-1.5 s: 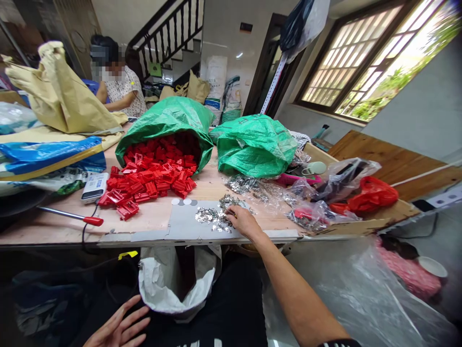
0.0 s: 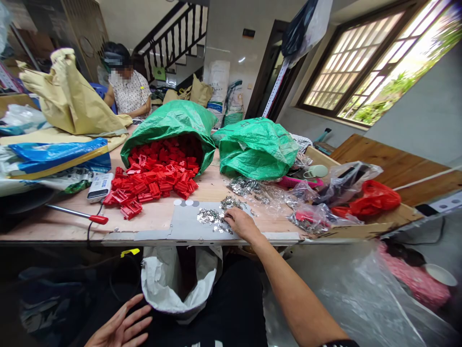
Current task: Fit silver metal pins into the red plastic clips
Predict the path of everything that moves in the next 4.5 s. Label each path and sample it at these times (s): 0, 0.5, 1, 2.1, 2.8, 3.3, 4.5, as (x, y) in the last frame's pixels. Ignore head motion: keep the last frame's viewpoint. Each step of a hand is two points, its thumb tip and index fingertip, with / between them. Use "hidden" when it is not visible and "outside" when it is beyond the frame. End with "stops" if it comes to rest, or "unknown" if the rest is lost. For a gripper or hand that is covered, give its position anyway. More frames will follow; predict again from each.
red plastic clip: (131, 209) (131, 209) (131, 209) (135, 207) (148, 213) (171, 229) (183, 252)
left hand: (131, 324)/(138, 296) (132, 323)/(138, 297) (134, 310)/(139, 314) (141, 212)/(132, 201) (153, 215)/(152, 207) (166, 224)/(170, 223) (179, 249)/(188, 237)
right hand: (227, 218)/(225, 219) (229, 218)/(227, 219) (226, 216)/(227, 218) (241, 219)/(236, 217) (231, 230)/(228, 228) (229, 231)/(226, 230) (212, 235)/(211, 236)

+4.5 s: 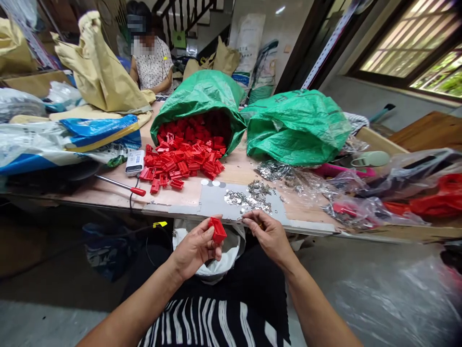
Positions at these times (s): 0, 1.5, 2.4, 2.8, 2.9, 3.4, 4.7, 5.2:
red plastic clip: (217, 230) (219, 251) (224, 252) (219, 254) (220, 256) (218, 262) (206, 231) (207, 224)
small yellow-handled screwdriver: (248, 221) (233, 241) (243, 246) (240, 250) (240, 252) (239, 258) (239, 201) (225, 224)
left hand: (215, 228)/(221, 217) (216, 246)/(227, 239) (224, 256)/(228, 241) (222, 263)/(226, 247) (222, 265)/(225, 250) (216, 268)/(219, 254) (204, 231)/(206, 220) (205, 221)/(207, 209)
right hand: (245, 219)/(243, 219) (228, 243)/(225, 250) (229, 249)/(237, 249) (228, 252)/(229, 244) (228, 255)/(228, 246) (229, 269)/(230, 255) (234, 202)/(232, 203) (217, 226)/(217, 230)

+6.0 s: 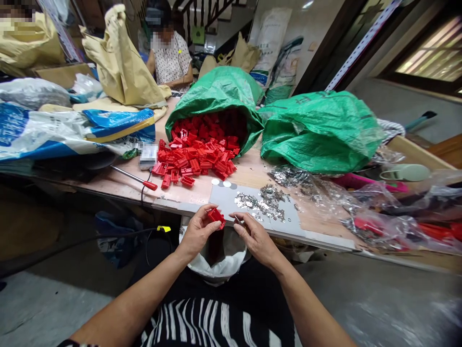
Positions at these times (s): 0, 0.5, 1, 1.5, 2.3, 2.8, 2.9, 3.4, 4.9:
red plastic clip: (215, 218) (216, 209) (216, 209) (216, 213) (217, 225) (218, 231) (219, 239) hidden hidden
red plastic clip: (188, 180) (188, 180) (188, 180) (188, 180) (188, 180) (188, 180) (188, 180) (188, 180) (217, 237)
small yellow-handled screwdriver: (240, 222) (234, 219) (229, 217) (227, 218) (229, 226) (225, 219) hidden hidden (259, 217)
left hand: (220, 221)/(218, 207) (220, 215)/(224, 201) (220, 215)/(225, 202) (220, 217)/(223, 207) (213, 215)/(217, 218) (216, 224)/(217, 227) (219, 232)/(218, 230) (211, 238)/(213, 233) (220, 234)/(218, 228)
right hand: (235, 225)/(229, 217) (230, 219)/(226, 216) (229, 218)/(224, 217) (227, 218)/(222, 216) (228, 230)/(220, 218) (228, 219)/(220, 217) (225, 214)/(218, 212) (192, 195)/(187, 188) (253, 215)/(253, 217)

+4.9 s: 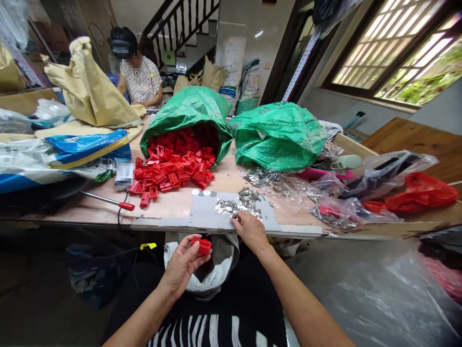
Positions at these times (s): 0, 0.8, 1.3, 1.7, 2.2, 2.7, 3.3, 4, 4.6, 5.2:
small yellow-handled screwdriver: (238, 219) (226, 222) (226, 233) (217, 241) (221, 242) (222, 239) (221, 241) stops
left hand: (200, 242)/(199, 237) (198, 242)/(199, 238) (206, 247)/(202, 233) (208, 255)/(204, 236) (206, 254)/(203, 237) (206, 252)/(204, 236) (205, 250)/(205, 238) (203, 251)/(206, 238) (203, 251)/(202, 237) (208, 255)/(209, 242)
right hand: (232, 219)/(233, 220) (227, 219)/(229, 222) (219, 235)/(219, 236) (214, 244)/(211, 245) (210, 243)/(210, 242) (210, 241)/(212, 241) (210, 242)/(211, 247) (212, 243)/(213, 248) (211, 245)/(213, 249) (209, 249)/(217, 247)

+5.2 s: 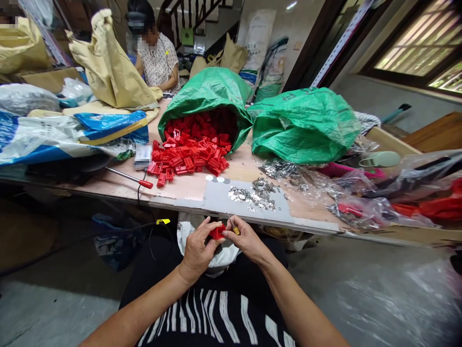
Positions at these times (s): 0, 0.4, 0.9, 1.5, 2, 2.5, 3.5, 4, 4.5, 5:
red plastic clip: (217, 232) (218, 236) (215, 234) (209, 227) (208, 226) (210, 231) (213, 236) (212, 225) stops
small yellow-handled screwdriver: (234, 227) (235, 232) (232, 233) hidden hidden (224, 212) (227, 221) (235, 217) (233, 223) (233, 224)
left hand: (222, 237)/(224, 225) (222, 242)/(223, 229) (217, 236)/(216, 225) (208, 227)/(208, 217) (207, 225)/(207, 213) (212, 221)/(213, 218) (216, 226)/(219, 231) (215, 224)/(215, 218) (220, 234)/(217, 220) (219, 232)/(215, 220)
right hand: (223, 231)/(230, 231) (226, 237)/(231, 234) (226, 236)/(228, 232) (237, 186)/(236, 187) (233, 186)/(232, 183) (213, 214)/(215, 217) (217, 223)/(220, 227) (224, 219)/(226, 223) (222, 223)/(226, 229) (221, 223)/(228, 228)

